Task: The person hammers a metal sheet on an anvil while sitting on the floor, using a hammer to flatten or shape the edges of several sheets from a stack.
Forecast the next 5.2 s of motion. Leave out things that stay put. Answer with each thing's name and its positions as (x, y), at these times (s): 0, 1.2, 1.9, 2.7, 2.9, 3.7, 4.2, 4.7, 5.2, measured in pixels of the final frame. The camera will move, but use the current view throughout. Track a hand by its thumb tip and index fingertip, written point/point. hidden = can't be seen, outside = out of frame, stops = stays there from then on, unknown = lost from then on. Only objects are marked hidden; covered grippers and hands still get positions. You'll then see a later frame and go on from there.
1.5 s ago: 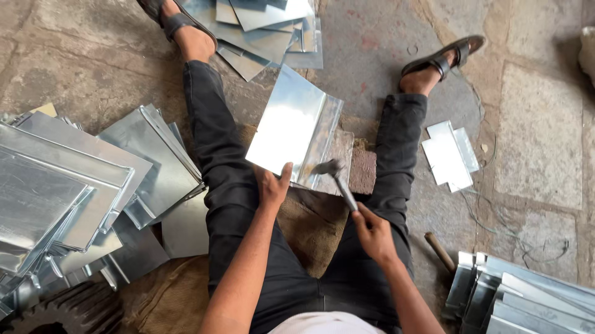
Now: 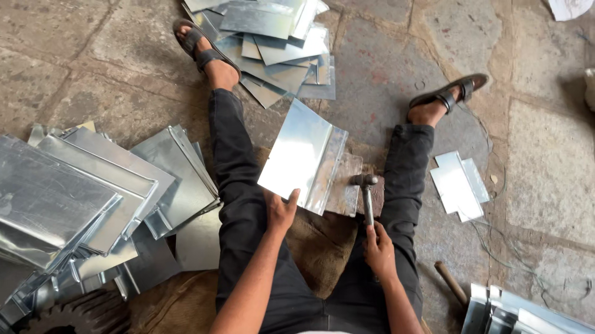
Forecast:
shiny metal sheet with folded edge: (303, 159) (309, 178) (305, 180) (317, 147) (318, 145) (314, 169) (309, 149) (314, 137) (313, 131)
ball-peen hammer: (368, 209) (378, 208) (379, 208) (372, 209) (354, 215) (369, 219) (373, 221) (360, 214) (334, 207)
left hand: (299, 191)/(287, 183) (317, 243)/(322, 244) (287, 183)/(266, 182) (303, 130)/(280, 133) (304, 126)/(284, 129) (299, 163)/(275, 151) (298, 144)/(273, 140) (300, 132)/(276, 127) (300, 131)/(275, 123)
right hand: (373, 223)/(370, 220) (384, 220)/(370, 226) (383, 220)/(369, 226) (363, 233)/(362, 226) (351, 235)/(349, 231) (358, 234)/(355, 235) (360, 244)/(366, 230) (361, 239)/(355, 248) (342, 228)/(345, 234)

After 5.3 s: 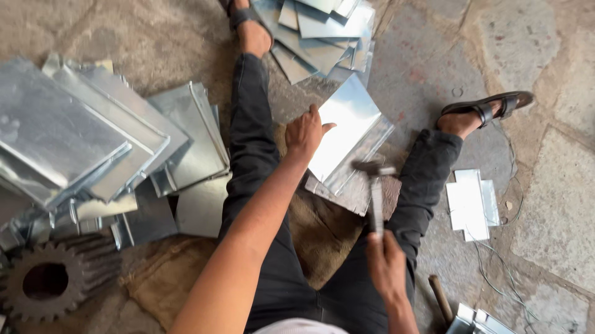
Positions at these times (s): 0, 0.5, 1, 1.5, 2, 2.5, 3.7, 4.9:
shiny metal sheet with folded edge: (347, 132) (348, 135) (349, 138) (348, 138) (330, 145) (330, 145) (325, 148) (334, 152)
ball-peen hammer: (376, 204) (375, 199) (389, 197) (377, 198) (382, 220) (419, 225) (366, 208) (388, 215)
left hand: (333, 122)/(308, 105) (334, 125)/(311, 108) (336, 126)/(313, 111) (334, 128)/(311, 115) (313, 142)/(291, 142) (314, 155)/(293, 154) (309, 158)/(289, 157) (315, 149)/(294, 145)
right hand: (375, 234)/(370, 244) (374, 229)/(368, 239) (379, 220)/(374, 231) (377, 220)/(378, 220) (378, 242)/(373, 257) (407, 255)/(392, 260) (359, 230)/(358, 237) (383, 237)/(377, 249)

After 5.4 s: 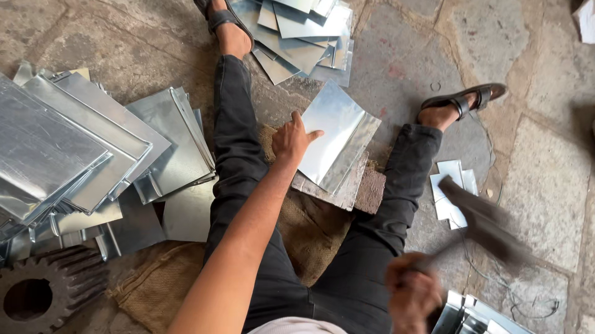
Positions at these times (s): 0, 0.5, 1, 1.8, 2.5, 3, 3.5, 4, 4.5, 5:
shiny metal sheet with folded edge: (333, 136) (334, 136) (333, 136) (334, 133) (321, 145) (300, 166) (303, 174) (306, 158) (299, 157) (298, 161)
ball-peen hammer: (451, 247) (370, 199) (368, 191) (402, 198) (364, 206) (376, 213) (383, 220) (376, 216) (519, 321) (453, 206)
left hand: (322, 134)/(293, 121) (321, 131)/(293, 115) (320, 129)/(294, 114) (314, 127)/(291, 125) (305, 133)/(284, 125) (307, 151)/(297, 119) (263, 178)/(235, 172) (271, 144)/(257, 141) (280, 150)/(250, 141) (278, 154)/(249, 144)
right hand: (418, 265)/(402, 259) (369, 229)/(360, 238) (369, 217)/(362, 228) (390, 225)/(373, 228) (376, 231)/(363, 241) (376, 229)/(365, 241) (382, 236)/(370, 247) (372, 236)/(364, 244) (483, 301)/(469, 283) (440, 241)/(426, 246)

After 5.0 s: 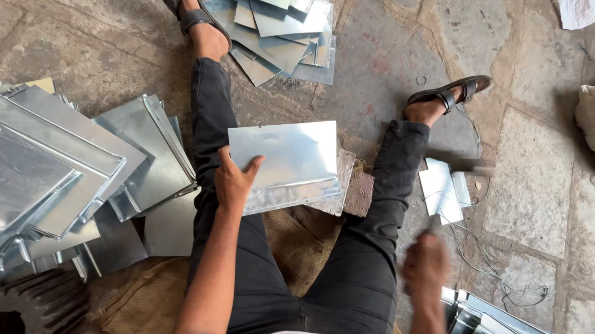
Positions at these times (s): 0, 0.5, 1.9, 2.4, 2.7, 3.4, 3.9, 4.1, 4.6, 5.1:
shiny metal sheet with folded edge: (284, 166) (287, 173) (287, 165) (285, 165) (285, 169) (287, 167) (291, 166) (291, 171) (323, 188) (310, 192)
ball-peen hammer: (440, 206) (382, 201) (390, 206) (391, 193) (359, 215) (386, 198) (370, 209) (371, 211) (374, 221) (378, 218)
left hand: (262, 160)/(232, 151) (259, 158)/(230, 146) (258, 158)/(232, 146) (258, 157)/(231, 145) (258, 155)/(230, 145) (258, 154)/(231, 143) (256, 153)/(233, 146) (245, 148)/(238, 148) (343, 228)/(337, 228) (325, 248)/(317, 247)
right hand: (429, 242)/(415, 247) (382, 228)/(374, 237) (387, 241)/(376, 241) (391, 233)/(380, 226) (365, 233)/(361, 226) (385, 226)/(376, 232) (376, 225)/(358, 225) (377, 224)/(359, 225) (385, 228)/(363, 227) (384, 228)/(366, 226)

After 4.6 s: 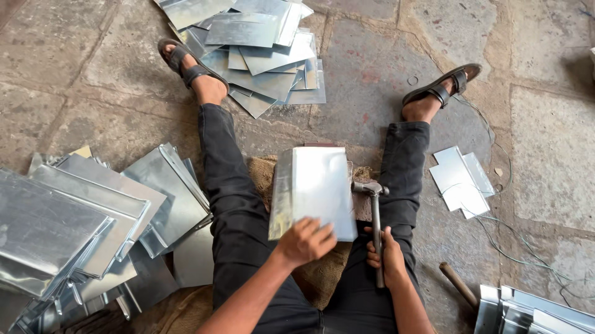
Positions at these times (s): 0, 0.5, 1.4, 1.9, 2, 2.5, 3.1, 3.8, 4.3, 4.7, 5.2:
shiny metal sheet with folded edge: (312, 194) (305, 200) (301, 189) (315, 179) (313, 179) (315, 160) (313, 151) (315, 157) stops
ball-peen hammer: (376, 220) (379, 216) (376, 215) (372, 214) (371, 210) (371, 212) (493, 289) (503, 207) (387, 199) (494, 298) (524, 226)
left hand: (336, 229)/(332, 230) (326, 251)/(319, 251) (255, 187)/(250, 178) (290, 145)/(292, 127) (305, 154)/(302, 130) (316, 157)/(315, 138) (310, 154)/(307, 135) (313, 155)/(310, 135) (312, 155)/(308, 135) (311, 158)/(308, 139) (309, 166)/(305, 145)
right hand: (388, 225)/(367, 228) (386, 225)/(370, 226) (391, 221)/(367, 224) (374, 222)/(362, 219) (372, 222)/(361, 218) (375, 221)/(361, 216) (457, 272)/(448, 254) (466, 261)/(450, 247) (381, 235)/(377, 246) (448, 268)/(428, 257) (511, 255)/(468, 244)

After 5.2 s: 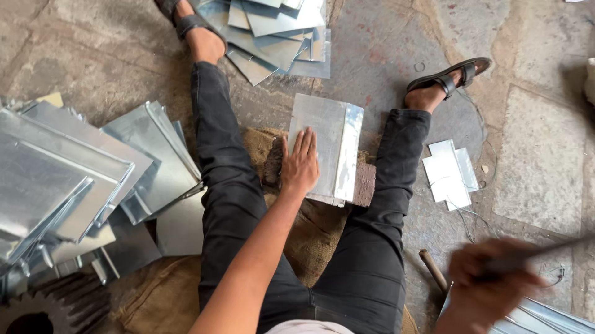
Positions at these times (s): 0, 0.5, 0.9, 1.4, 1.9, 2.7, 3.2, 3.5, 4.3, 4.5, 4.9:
shiny metal sheet with folded edge: (324, 148) (326, 161) (319, 174) (317, 186) (314, 186) (311, 140) (310, 125) (306, 123) (309, 134) (307, 140) (304, 140)
ball-peen hammer: (553, 249) (385, 193) (557, 277) (542, 165) (376, 169) (382, 180) (421, 211) (398, 181) (484, 197) (540, 298) (450, 286)
left hand: (316, 156)/(313, 133) (314, 170)/(312, 145) (307, 182)/(308, 157) (307, 194)/(305, 169) (306, 195)/(301, 170) (309, 144)/(296, 123) (308, 130)/(299, 110) (309, 136)/(313, 114) (312, 148)/(312, 124) (312, 148)/(295, 123) (288, 131)/(264, 129)
right hand: (535, 277)/(488, 259) (381, 224)/(374, 234) (535, 290)/(511, 251) (513, 222)/(477, 226) (382, 204)/(379, 215) (387, 221)/(377, 228) (389, 230)/(386, 226) (398, 225)/(390, 236) (457, 240)/(436, 263) (556, 298)/(514, 278) (528, 308)/(493, 306)

